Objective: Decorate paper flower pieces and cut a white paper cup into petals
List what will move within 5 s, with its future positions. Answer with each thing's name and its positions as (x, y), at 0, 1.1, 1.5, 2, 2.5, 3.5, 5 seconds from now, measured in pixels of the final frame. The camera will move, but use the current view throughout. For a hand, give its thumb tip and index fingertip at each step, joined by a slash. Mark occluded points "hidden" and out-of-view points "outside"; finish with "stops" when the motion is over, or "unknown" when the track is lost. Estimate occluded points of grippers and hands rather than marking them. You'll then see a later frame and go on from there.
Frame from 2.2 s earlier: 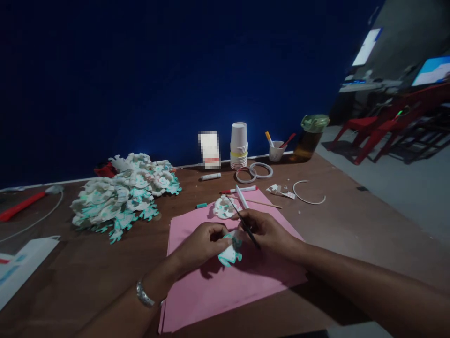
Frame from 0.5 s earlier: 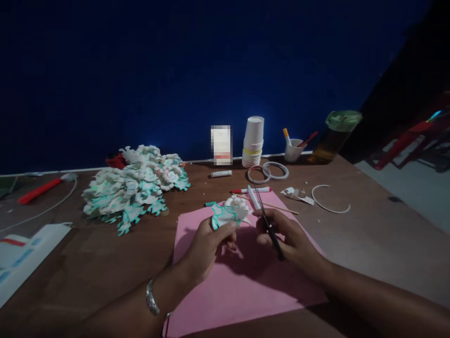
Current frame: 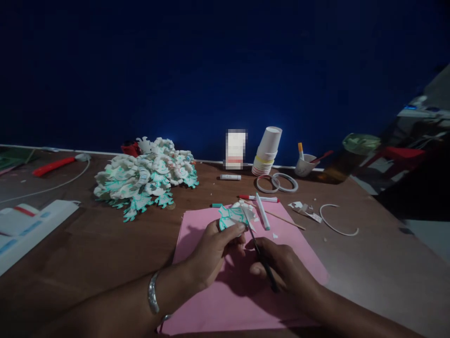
white paper cutout with green outline: (233, 218) (234, 221) (236, 218) (244, 216) (245, 216) (246, 219) (244, 221)
left hand: (246, 224)/(243, 235) (248, 229)/(244, 238) (243, 230)/(240, 238) (241, 228)/(240, 231) (244, 230)/(241, 234) (248, 233)/(243, 242) (244, 224)/(240, 234)
right hand: (248, 264)/(248, 256) (252, 266)/(262, 269) (255, 270)/(271, 274) (257, 273)/(264, 275) (258, 273)/(267, 276) (255, 270)/(271, 274) (259, 265)/(258, 264)

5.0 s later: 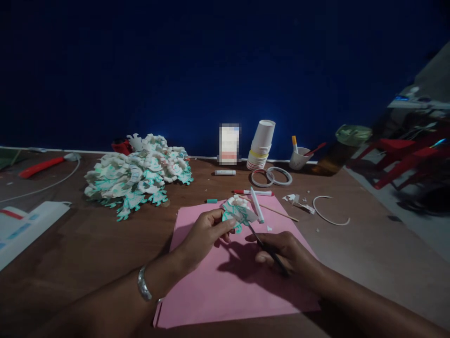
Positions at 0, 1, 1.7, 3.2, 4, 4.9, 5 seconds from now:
left hand: (237, 219)/(234, 228) (242, 221)/(240, 243) (239, 221)/(237, 238) (230, 216)/(226, 229) (229, 212)/(223, 226) (234, 215)/(229, 227) (233, 215)/(229, 227)
right hand: (253, 258)/(252, 257) (257, 252)/(263, 262) (256, 253)/(257, 256) (255, 259)/(260, 261) (256, 260)/(262, 266) stops

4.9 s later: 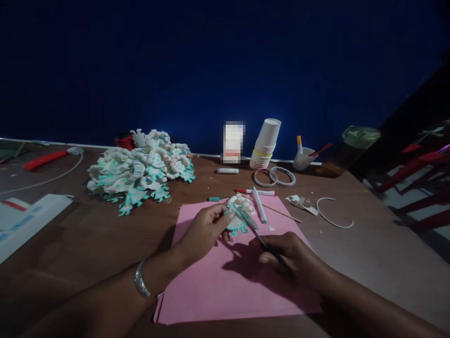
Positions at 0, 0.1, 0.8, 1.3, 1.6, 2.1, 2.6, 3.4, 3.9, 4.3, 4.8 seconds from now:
white paper cutout with green outline: (238, 221) (238, 221) (243, 225) (244, 229) (246, 230) (243, 232) (247, 232) (254, 231) (250, 229) (248, 223) (247, 221)
left hand: (236, 213)/(231, 225) (236, 213)/(231, 225) (241, 219)/(235, 231) (243, 220)/(239, 233) (247, 224)/(247, 241) (246, 224)/(240, 242) (247, 225)/(243, 241) (251, 232)/(247, 242) (243, 225)/(241, 232) stops
right hand: (257, 259)/(267, 266) (257, 259)/(266, 266) (256, 259)/(270, 266) (255, 258)/(268, 264) (256, 258)/(256, 261) (256, 262)/(264, 265) (257, 258)/(264, 263) (257, 260)/(261, 262) (256, 260)/(269, 269) (255, 257)/(260, 270) (255, 256)/(258, 270)

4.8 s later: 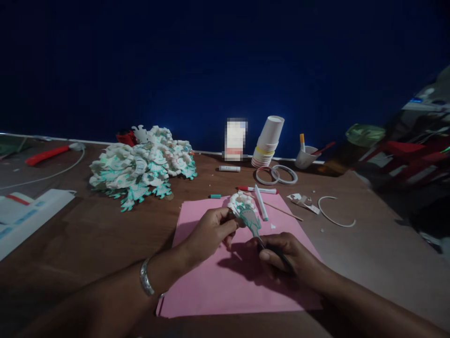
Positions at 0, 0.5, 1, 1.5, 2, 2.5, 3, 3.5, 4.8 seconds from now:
white paper cutout with green outline: (249, 219) (249, 217) (250, 216) (250, 221) (252, 220) (253, 219) (253, 222) (250, 223) (248, 230)
right hand: (257, 253)/(259, 267) (255, 251)/(259, 265) (254, 251)/(256, 266) (256, 257)/(255, 265) (255, 253)/(252, 264) (254, 254)/(254, 263) (254, 255)/(271, 260) (254, 256)/(267, 262) (255, 250)/(263, 255)

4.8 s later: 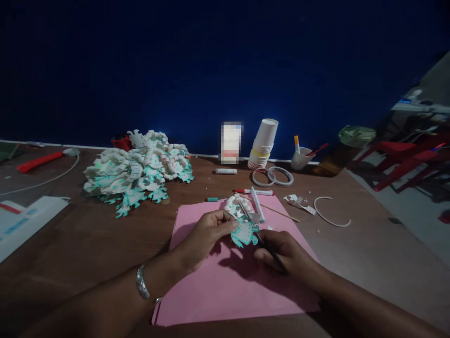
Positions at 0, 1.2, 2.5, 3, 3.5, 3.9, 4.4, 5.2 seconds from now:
white paper cutout with green outline: (244, 233) (250, 234) (232, 230) (236, 230) (233, 230) (233, 230) (249, 233) (256, 234)
left hand: (242, 222)/(236, 229) (247, 227)/(242, 234) (235, 214)/(228, 223) (239, 217)/(233, 225) (236, 217)/(230, 225) (237, 218)/(231, 225) (245, 227)/(240, 239) (252, 239)/(243, 257)
right hand: (252, 253)/(260, 258) (257, 252)/(259, 258) (251, 263)/(259, 262) (255, 258)/(260, 260) (253, 262)/(258, 263) (253, 260)/(260, 264) (256, 255)/(262, 259) (253, 261)/(261, 264)

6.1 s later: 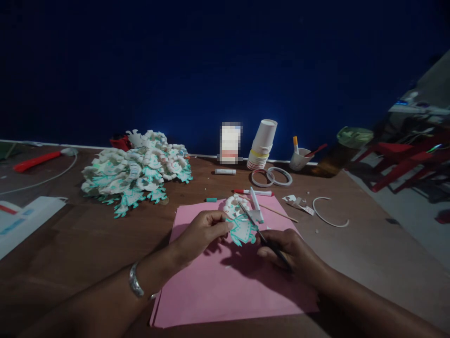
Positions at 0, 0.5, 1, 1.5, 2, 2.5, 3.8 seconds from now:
black-handled scissors: (262, 237) (261, 238) (260, 238) (259, 239) (259, 239) (258, 241) (246, 241)
white paper cutout with green outline: (242, 230) (234, 225) (231, 222) (232, 223) (232, 225) (231, 225) (228, 216)
left hand: (237, 224)/(230, 235) (230, 216)/(222, 224) (227, 212)/(221, 220) (229, 214)/(221, 223) (229, 215)/(223, 224) (229, 214)/(224, 223) (223, 206)/(216, 213)
right hand: (255, 253)/(267, 259) (252, 256)/(260, 259) (251, 256)/(257, 258) (251, 258)/(256, 257) (251, 257)/(256, 257) (251, 259)/(255, 259) (251, 246)/(238, 237)

